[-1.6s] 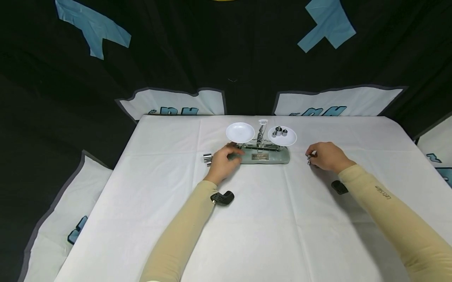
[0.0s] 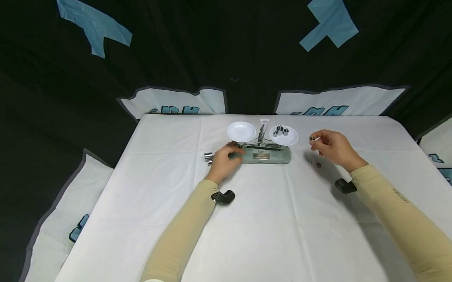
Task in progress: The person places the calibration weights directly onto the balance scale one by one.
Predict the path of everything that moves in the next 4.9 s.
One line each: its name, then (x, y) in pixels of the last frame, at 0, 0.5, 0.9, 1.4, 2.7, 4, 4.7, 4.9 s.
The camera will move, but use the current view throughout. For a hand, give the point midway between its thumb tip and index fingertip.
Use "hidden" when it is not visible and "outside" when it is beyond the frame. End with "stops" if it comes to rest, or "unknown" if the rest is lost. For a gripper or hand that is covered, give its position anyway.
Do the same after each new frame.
small chrome calibration weight: (312, 139) (308, 133) (301, 130) (287, 132) (280, 136) stops
right hand: (304, 141) (300, 136) (293, 133) (282, 135) (275, 138) (317, 140) (321, 152) (319, 155)

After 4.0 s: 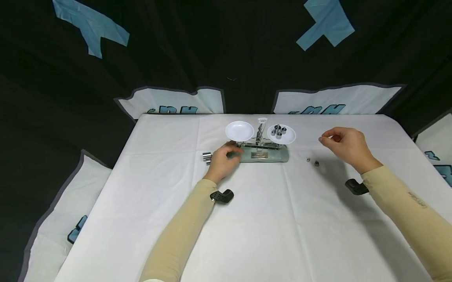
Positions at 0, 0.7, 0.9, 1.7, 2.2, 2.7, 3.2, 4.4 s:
small chrome calibration weight: (316, 164) (316, 164) (316, 164) (316, 164) (315, 163) (314, 162) (313, 162) (313, 149)
right hand: (315, 139) (318, 150) (316, 154) (309, 163) (309, 164) (307, 164) (308, 163) (309, 148)

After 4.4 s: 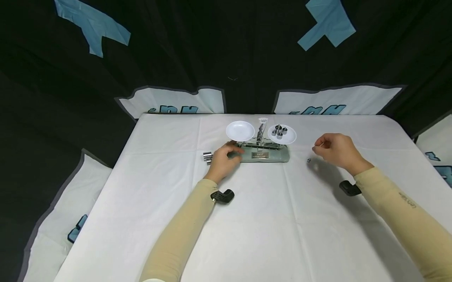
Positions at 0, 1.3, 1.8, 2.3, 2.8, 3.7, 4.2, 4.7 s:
small chrome calibration weight: (314, 149) (291, 132) (284, 132) (284, 135) stops
right hand: (309, 148) (287, 130) (281, 133) (281, 135) (281, 135) (280, 135) (291, 129) (312, 130)

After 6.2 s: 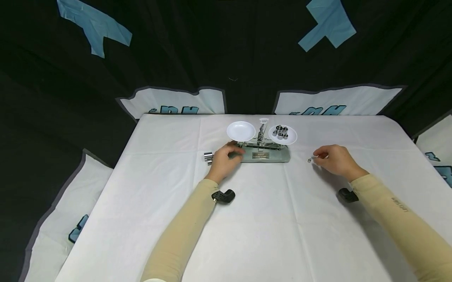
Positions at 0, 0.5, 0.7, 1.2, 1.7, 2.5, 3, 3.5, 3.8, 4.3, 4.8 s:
tiny chrome calibration weight: (309, 160) (309, 160) (309, 160) (308, 161) (308, 160) (306, 157) (310, 146) (306, 136) (300, 132) (289, 132) (285, 134)
right hand: (308, 158) (305, 160) (304, 160) (301, 160) (300, 161) (302, 157) (305, 146) (302, 136) (296, 134) (285, 133) (282, 135)

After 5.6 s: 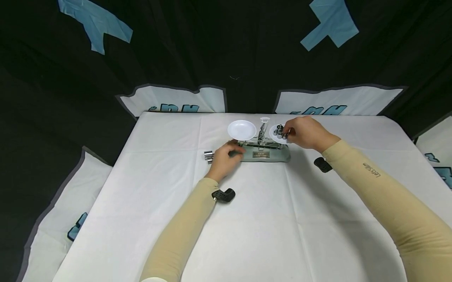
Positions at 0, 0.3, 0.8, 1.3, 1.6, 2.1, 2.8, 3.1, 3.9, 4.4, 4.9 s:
left hand: (238, 153) (238, 153) (238, 153) (238, 153) (238, 153) (237, 153) (238, 153) (233, 148) (195, 132) (202, 133) unknown
right hand: (281, 136) (281, 136) (282, 135) (297, 128) (314, 125) (325, 132) (330, 137) (330, 137) (333, 140) (331, 139) (336, 135)

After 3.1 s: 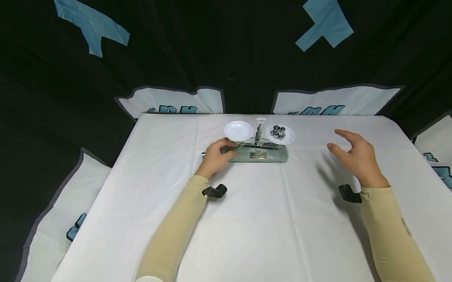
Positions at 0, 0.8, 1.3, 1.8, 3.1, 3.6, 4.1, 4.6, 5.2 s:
left hand: (230, 149) (192, 133) (199, 133) unknown
right hand: (326, 137) (329, 140) (328, 139) (331, 135) (307, 142) (276, 157) (272, 156) stops

